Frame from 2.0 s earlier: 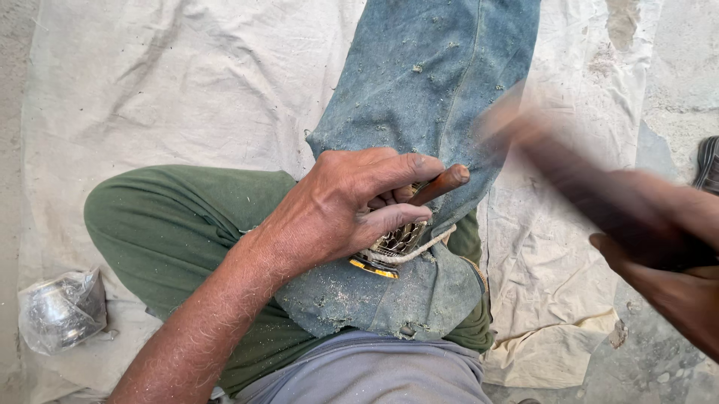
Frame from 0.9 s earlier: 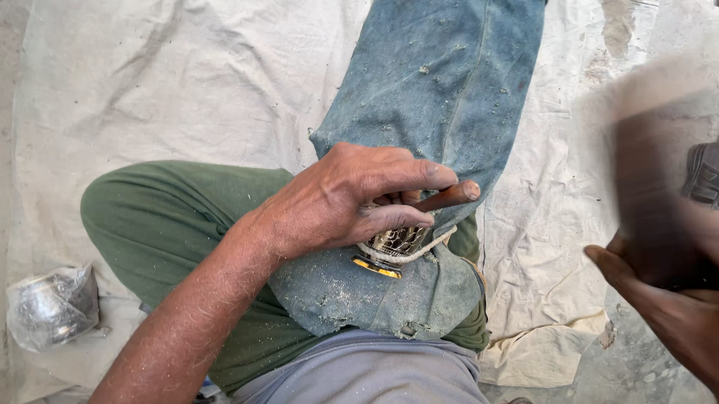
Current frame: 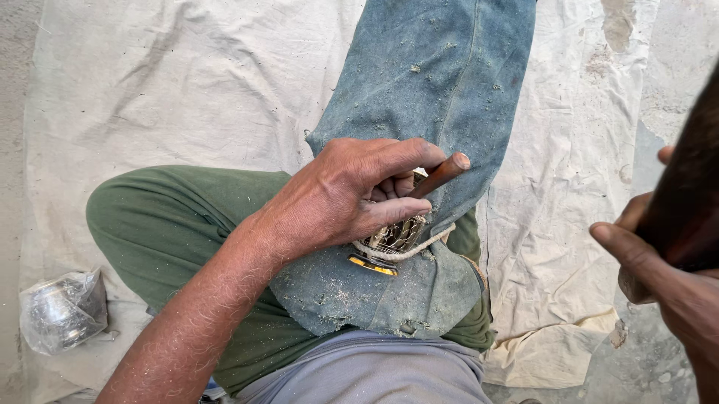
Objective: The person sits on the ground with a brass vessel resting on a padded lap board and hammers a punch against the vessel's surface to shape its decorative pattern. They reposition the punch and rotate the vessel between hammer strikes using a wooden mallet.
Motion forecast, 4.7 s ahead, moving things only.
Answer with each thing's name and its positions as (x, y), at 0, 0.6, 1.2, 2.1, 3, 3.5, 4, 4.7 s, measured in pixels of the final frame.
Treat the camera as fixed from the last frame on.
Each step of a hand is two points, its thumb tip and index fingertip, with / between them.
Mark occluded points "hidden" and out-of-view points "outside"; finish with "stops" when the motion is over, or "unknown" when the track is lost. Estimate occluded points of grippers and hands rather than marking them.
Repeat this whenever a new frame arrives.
dark wooden mallet: (691, 191) (642, 166) (662, 157) (624, 281) (547, 290) (538, 281) (558, 268) (519, 274)
brown metal punch: (436, 180) (415, 177) (413, 189) (440, 236) (459, 249) (460, 247) (453, 244) (449, 244)
left hand: (426, 210)/(455, 156) (422, 204)/(433, 154) (415, 223)/(424, 170) (434, 261)/(453, 229) (437, 264)/(477, 242) (438, 262)/(473, 238) (434, 258)/(458, 232) (433, 259)/(462, 232)
right hand: (592, 230)/(615, 227) (575, 237)/(605, 198) (581, 236)/(589, 253) (561, 303)/(586, 249) (493, 327)/(513, 314) (495, 322)/(518, 307) (512, 318)/(531, 304) (519, 313)/(546, 302)

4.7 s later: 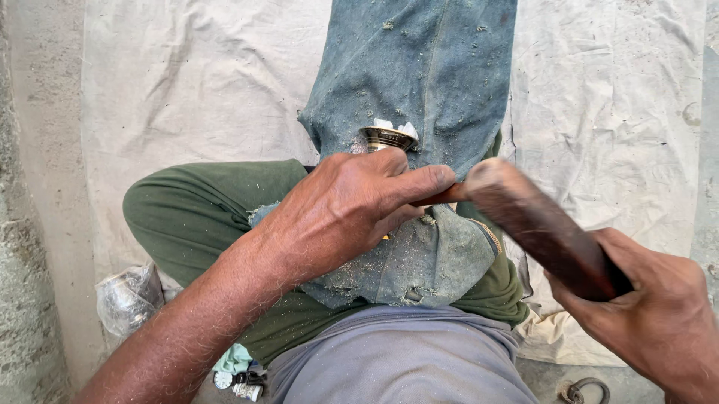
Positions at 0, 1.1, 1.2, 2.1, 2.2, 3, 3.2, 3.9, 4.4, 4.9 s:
dark wooden mallet: (546, 231) (650, 244) (556, 250) (647, 306) (645, 308) (540, 238) (501, 234) (507, 235) (532, 235) (699, 158)
brown metal punch: (440, 196) (445, 201) (443, 204) (444, 207) (446, 199) (338, 89) (411, 81) (370, 111) (330, 124) (397, 116)
left hand: (427, 214)/(451, 181) (421, 225)/(470, 186) (422, 221)/(469, 185) (417, 220)/(459, 188) (426, 220)/(452, 183) (372, 106)/(363, 83) (417, 94)/(399, 94) (380, 111)/(378, 92) (352, 163)/(347, 108) (393, 162)/(402, 105)
right hand: (548, 273)/(580, 259) (550, 288)/(575, 271) (547, 295)/(571, 277) (538, 296)/(573, 284) (553, 288)/(588, 273) (514, 232)/(525, 221) (487, 221)/(486, 212) (487, 217)/(491, 209) (514, 222)/(514, 211) (600, 239)/(623, 193)

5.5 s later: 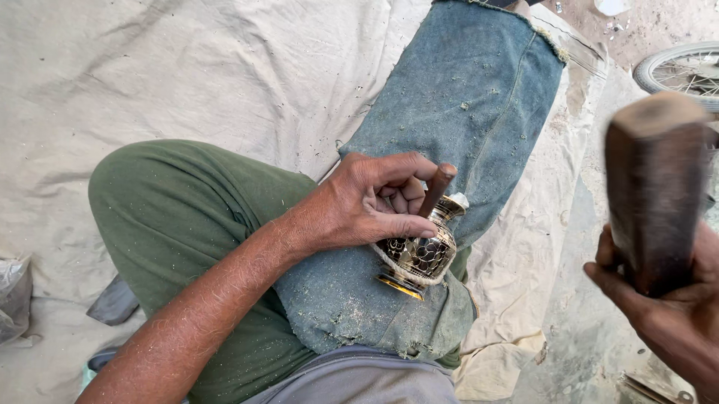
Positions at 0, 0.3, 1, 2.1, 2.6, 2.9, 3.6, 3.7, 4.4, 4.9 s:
dark wooden mallet: (657, 202) (618, 208) (653, 190) (673, 199) (562, 231) (595, 216) (667, 219) (666, 214) (618, 188) (670, 176)
brown metal punch: (434, 193) (445, 202) (448, 198) (459, 208) (465, 212) (469, 210) (458, 199) (458, 201) stops
left hand: (429, 235)/(444, 179) (438, 245)/(466, 186) (444, 235)/(461, 173) (449, 243)/(467, 188) (452, 248)/(483, 195) (453, 247)/(487, 199) (446, 238)/(472, 180) (446, 240)/(476, 182) (443, 242)/(476, 186) (444, 244)/(478, 190)
right hand: (586, 269)/(610, 246) (637, 263)/(652, 225) (580, 253)/(602, 215) (602, 247)/(605, 226) (595, 265)/(605, 232) (599, 266)/(603, 229) (604, 229)/(622, 205) (606, 235)/(626, 203) (608, 250)/(610, 217) (596, 250)/(598, 225)

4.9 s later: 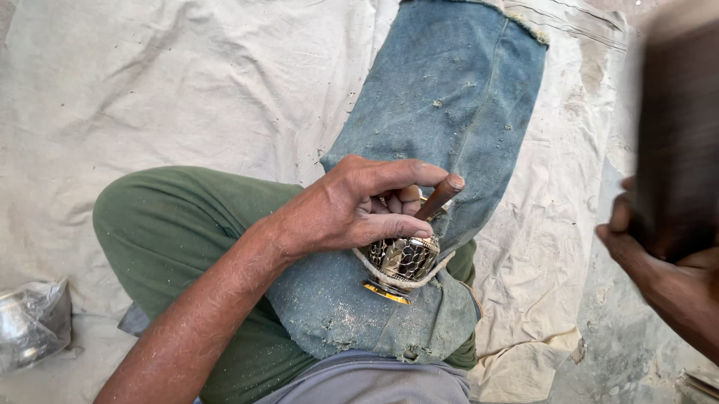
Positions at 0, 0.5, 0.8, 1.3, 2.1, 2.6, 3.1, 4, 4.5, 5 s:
dark wooden mallet: (680, 146) (700, 182) (689, 219) (610, 178) (641, 189) (587, 238) (570, 204) (611, 218) (659, 301) (597, 268)
brown metal punch: (437, 199) (435, 198) (435, 196) (434, 192) (460, 209) (462, 216) (428, 214) (438, 221) (433, 247) (463, 268)
left hand: (424, 241)/(453, 183) (422, 239)/(451, 180) (422, 238)/(448, 177) (426, 234)/(445, 172) (444, 243)/(475, 189) (447, 245)/(485, 196) (426, 252)/(440, 195) (431, 256)/(449, 201) (440, 268)/(446, 229) (446, 288)/(478, 255)
right hand: (605, 234)/(604, 208) (624, 222)/(651, 181) (615, 211)/(642, 205) (539, 235)/(558, 209) (567, 267)/(590, 228) (574, 276)/(582, 232) (579, 261)/(589, 207) (595, 265)/(614, 233) (593, 288)/(622, 236) (526, 326)/(549, 309)

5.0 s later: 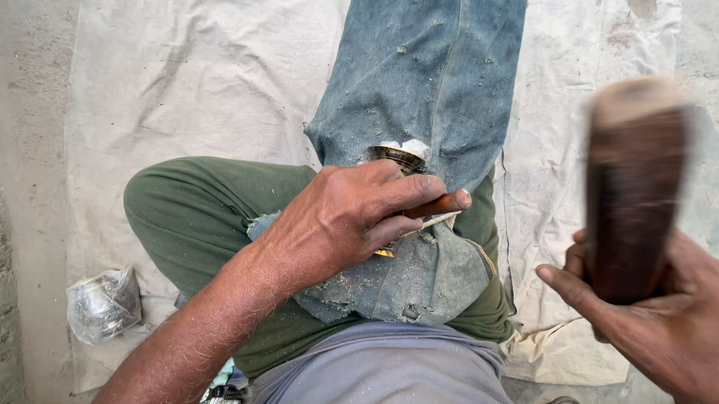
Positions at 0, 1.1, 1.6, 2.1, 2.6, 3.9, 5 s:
dark wooden mallet: (633, 202) (567, 237) (626, 212) (694, 235) (554, 199) (566, 206) (624, 138)
brown metal punch: (436, 206) (439, 203) (435, 202) (435, 201) (430, 179) (436, 191) (422, 176)
left hand: (422, 231)/(449, 190) (417, 230)/(443, 182) (420, 230)/(451, 181) (421, 227)/(454, 180) (423, 212)/(445, 159) (419, 219)/(442, 171) (415, 204)/(425, 152)
right hand: (549, 279)/(578, 258) (556, 286)/(579, 267) (561, 278)/(593, 271) (602, 257)/(607, 250) (558, 264)/(590, 244) (565, 263)/(591, 243) (559, 241)/(581, 182)

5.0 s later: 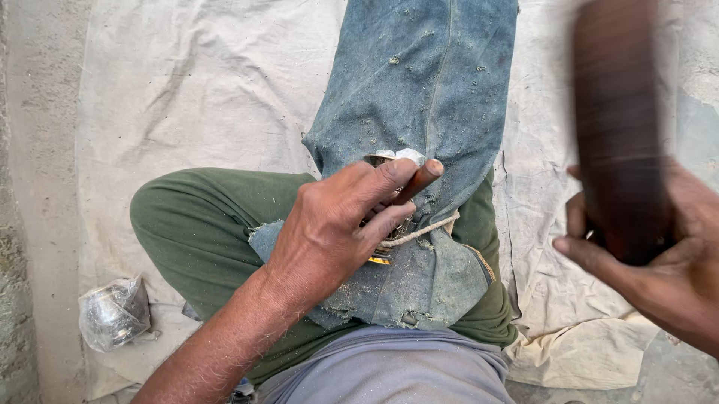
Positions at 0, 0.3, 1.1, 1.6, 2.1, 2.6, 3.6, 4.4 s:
dark wooden mallet: (621, 140) (566, 130) (691, 174) (595, 202) (680, 289) (611, 110) (667, 89) (579, 195)
brown metal punch: (415, 185) (414, 182) (413, 183) (416, 188) (373, 190) (386, 193) (390, 193) (393, 201)
left hand: (408, 213)/(416, 162) (408, 213)/(410, 164) (409, 211)/(408, 157) (407, 215)/(415, 161) (389, 215)/(381, 170) (397, 217)/(384, 172) (396, 218)/(392, 173) (395, 225)/(390, 178)
right hand: (558, 246)/(579, 186) (567, 224)/(576, 185) (588, 236)/(587, 189) (592, 257)/(610, 211) (639, 240)/(662, 223) (583, 218)/(600, 141) (625, 223)/(650, 231) (627, 239)/(628, 195)

